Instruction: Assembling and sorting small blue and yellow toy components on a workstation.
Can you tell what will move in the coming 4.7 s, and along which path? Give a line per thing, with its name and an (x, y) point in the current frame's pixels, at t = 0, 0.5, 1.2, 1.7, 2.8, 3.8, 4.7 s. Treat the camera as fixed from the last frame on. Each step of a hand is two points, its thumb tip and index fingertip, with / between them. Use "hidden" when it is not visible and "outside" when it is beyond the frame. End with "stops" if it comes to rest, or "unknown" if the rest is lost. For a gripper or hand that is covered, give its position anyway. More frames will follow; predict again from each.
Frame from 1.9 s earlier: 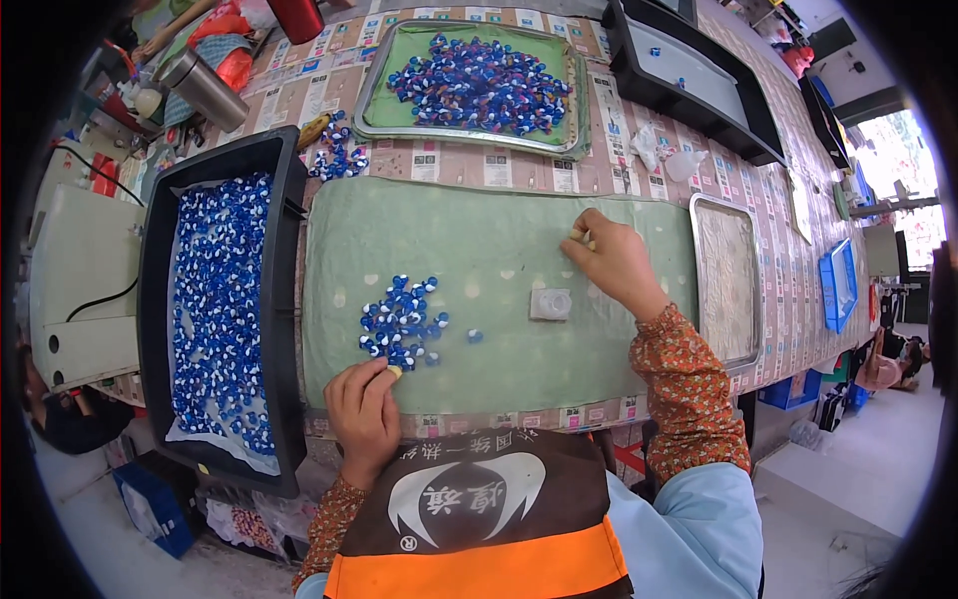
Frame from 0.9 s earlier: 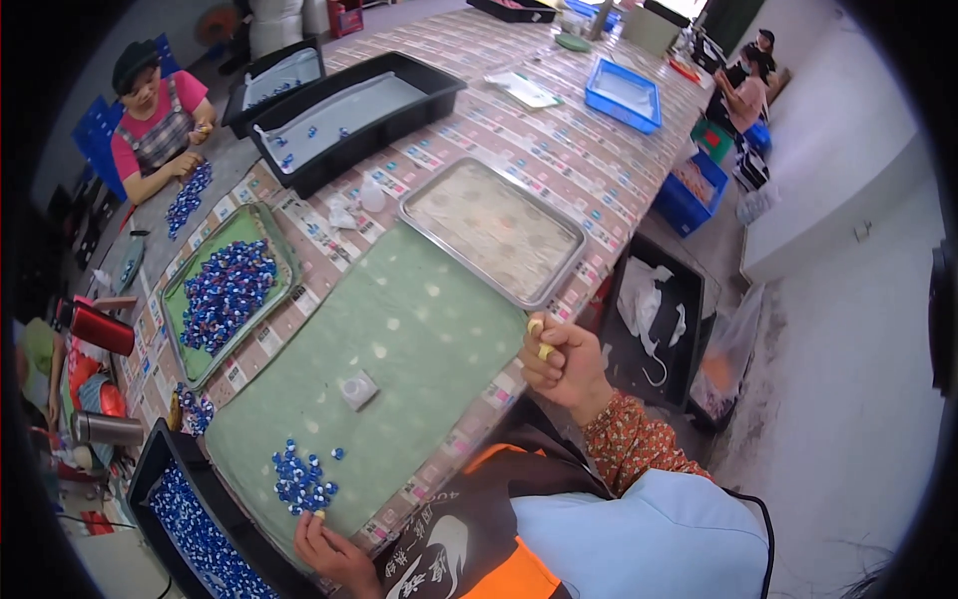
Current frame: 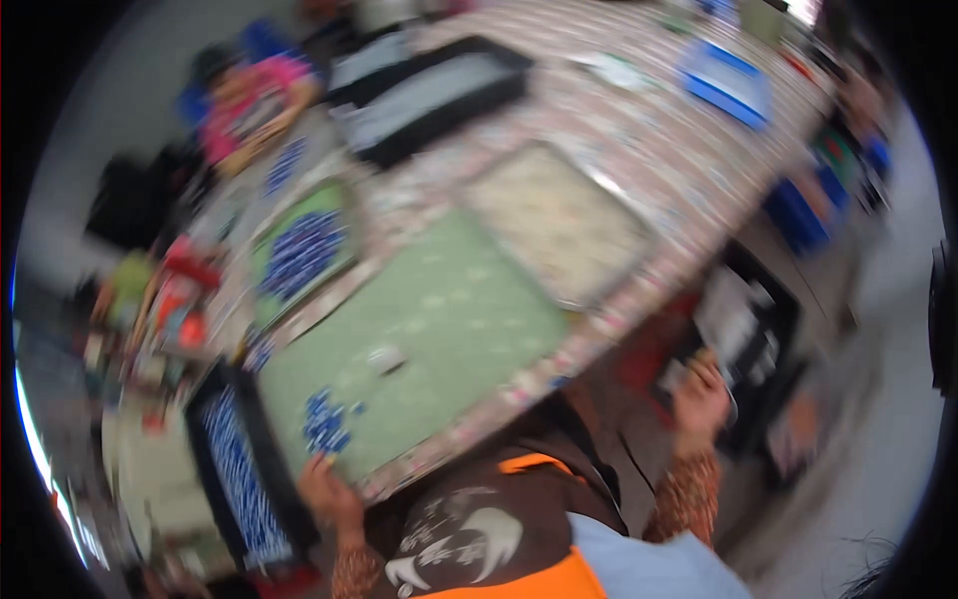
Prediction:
left hand: (330, 472)/(331, 459) (340, 471)/(339, 459) (367, 470)/(358, 460) (379, 468)/(365, 457) (391, 471)/(378, 456) (308, 454)/(308, 447) (277, 393)/(274, 390)
right hand: (711, 362)/(713, 355) (692, 288)/(686, 282) (260, 318)/(257, 316) (209, 354)/(205, 355) (158, 396)/(158, 389) (272, 328)/(261, 318) (290, 355)/(272, 339)

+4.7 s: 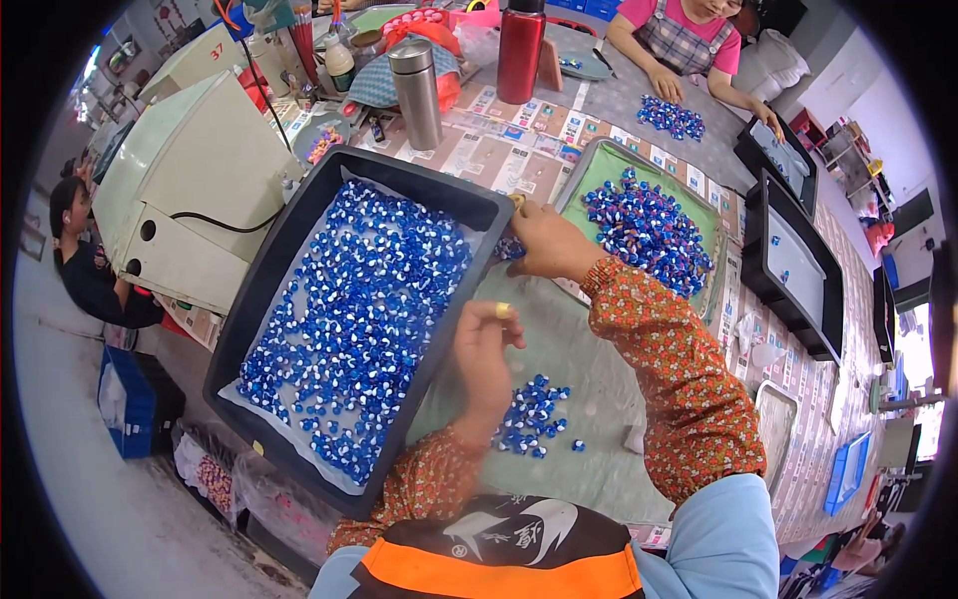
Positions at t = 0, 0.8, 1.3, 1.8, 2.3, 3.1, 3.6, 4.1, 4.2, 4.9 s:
handful of small blue toy pieces: (510, 246) (516, 251) (491, 323) (487, 323) (484, 326) (490, 326) (486, 329) (493, 327) stops
left hand: (496, 314)/(502, 312) (488, 291)/(510, 275) (477, 298)/(489, 290) (475, 295)/(488, 288) (471, 294)/(488, 284) (472, 297)/(484, 289) (472, 297)/(488, 287) (480, 295)/(491, 288) (481, 295)/(491, 288) (488, 297)/(499, 289)
right hand: (514, 264)/(512, 224) (525, 256)/(530, 245) (538, 262)/(536, 241) (526, 262)/(516, 250) (513, 286)/(505, 273) (510, 248)/(513, 234) (513, 294)/(504, 282) (539, 229)/(530, 222) (543, 234)/(534, 226) (556, 277)/(538, 258)

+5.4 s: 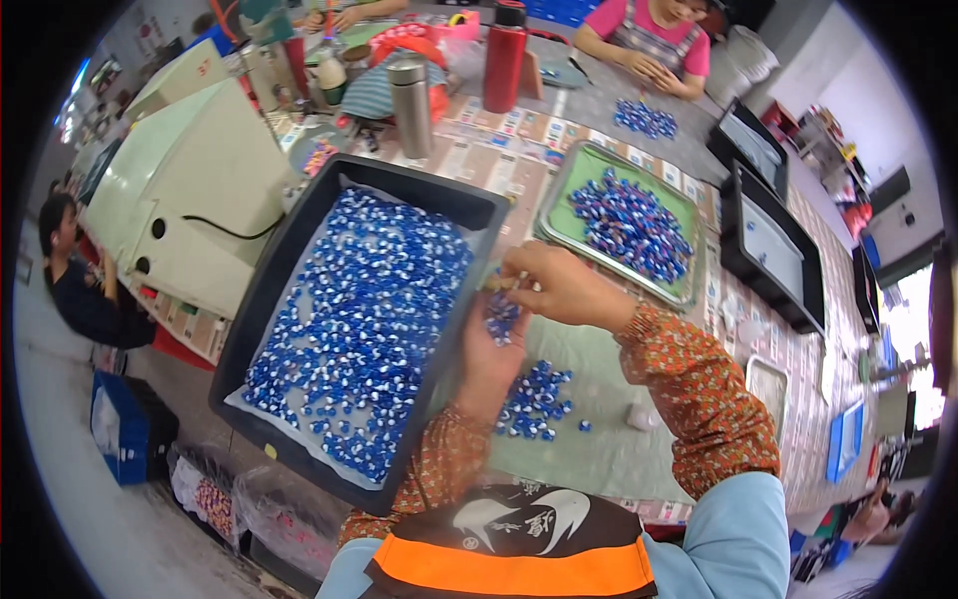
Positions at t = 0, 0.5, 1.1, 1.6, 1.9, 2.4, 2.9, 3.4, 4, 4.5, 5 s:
metal tray with beige liner: (766, 397) (766, 397) (766, 397) (766, 397) (766, 397) (766, 397) (766, 397) (766, 397) (804, 477) (801, 483) (747, 467)
handful of small blue toy pieces: (501, 314) (486, 325) (494, 322) (497, 327) (498, 323) (509, 320) (489, 327) (477, 325) (568, 359) (647, 384) (650, 387)
left hand: (482, 292)/(494, 282) (468, 301)/(477, 298) (472, 299)/(486, 287) (478, 302)/(489, 301) (478, 299)/(489, 298) (487, 297)/(502, 290) (485, 304)/(491, 289) (486, 305)/(495, 285) (597, 324)/(615, 317) (685, 346)/(703, 353) (678, 356)/(685, 363)
right hand: (529, 283)/(521, 271) (504, 283)/(499, 258) (523, 272)/(520, 266) (511, 278)/(509, 261) (499, 246)/(505, 242) (526, 252)/(532, 242) (651, 339)/(655, 314) (737, 504)/(744, 502) (743, 492)/(737, 485) (750, 512)/(748, 492) (723, 504)/(713, 478)

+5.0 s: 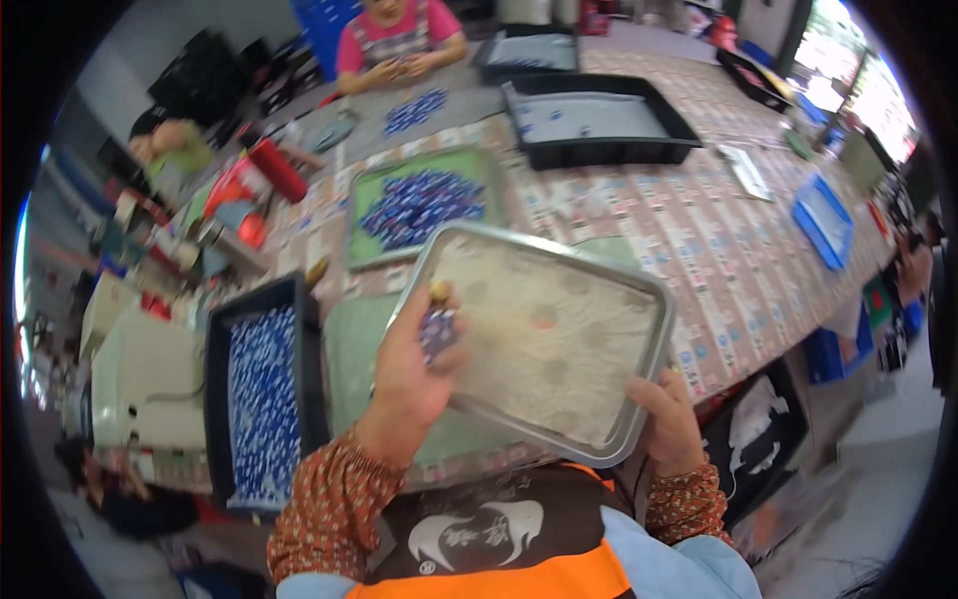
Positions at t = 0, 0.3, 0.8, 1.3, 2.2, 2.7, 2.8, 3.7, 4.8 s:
metal tray with beige liner: (536, 341) (469, 359) (385, 326) (207, 226) (190, 166) (186, 181) (188, 176) (154, 202) (154, 202)
handful of small blue toy pieces: (437, 331) (423, 342) (353, 318) (189, 235) (186, 175) (191, 179) (192, 174) (176, 196) hidden
left hand: (420, 292)/(439, 291) (395, 307)/(418, 295) (227, 365)/(250, 354) (233, 537)/(242, 525) (352, 558)/(363, 553) (363, 555)/(361, 554) (368, 560)/(380, 555) (366, 562)/(376, 556) (366, 559)/(367, 559)
right hand: (632, 384)/(612, 363) (579, 376)/(561, 360) (509, 327)/(491, 325) (283, 180)/(275, 184) (212, 146)/(211, 149) (211, 153)/(210, 157) (211, 150)/(210, 154) (187, 157)/(197, 162) (514, 192)/(501, 198)

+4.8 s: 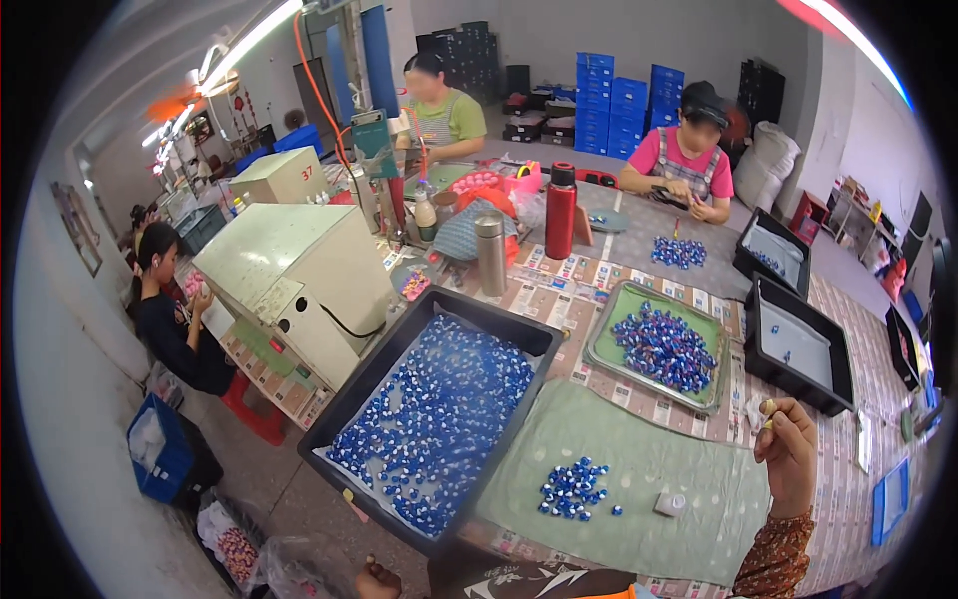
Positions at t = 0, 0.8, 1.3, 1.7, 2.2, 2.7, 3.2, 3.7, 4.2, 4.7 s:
metal tray with beige liner: (450, 149) (450, 149) (450, 149) (450, 149) (486, 159) (490, 156) (762, 321) (823, 506) (790, 527) (781, 519)
left hand: (365, 563)/(367, 565) (339, 547)/(340, 545) (299, 547)/(301, 551) (294, 554)/(296, 560) (320, 592)/(324, 590) outside (337, 521)/(334, 524) (437, 420)/(433, 423) (476, 378)/(472, 380) (426, 379)/(422, 383)
right hand: (779, 411)/(767, 407) (804, 449)/(796, 446) (789, 428)/(779, 425) (655, 311)/(637, 318) (520, 170)/(522, 181) (532, 150)/(526, 148) (817, 397)/(811, 388) (803, 576)/(804, 568) (768, 580)/(766, 569) (764, 573)/(753, 582)

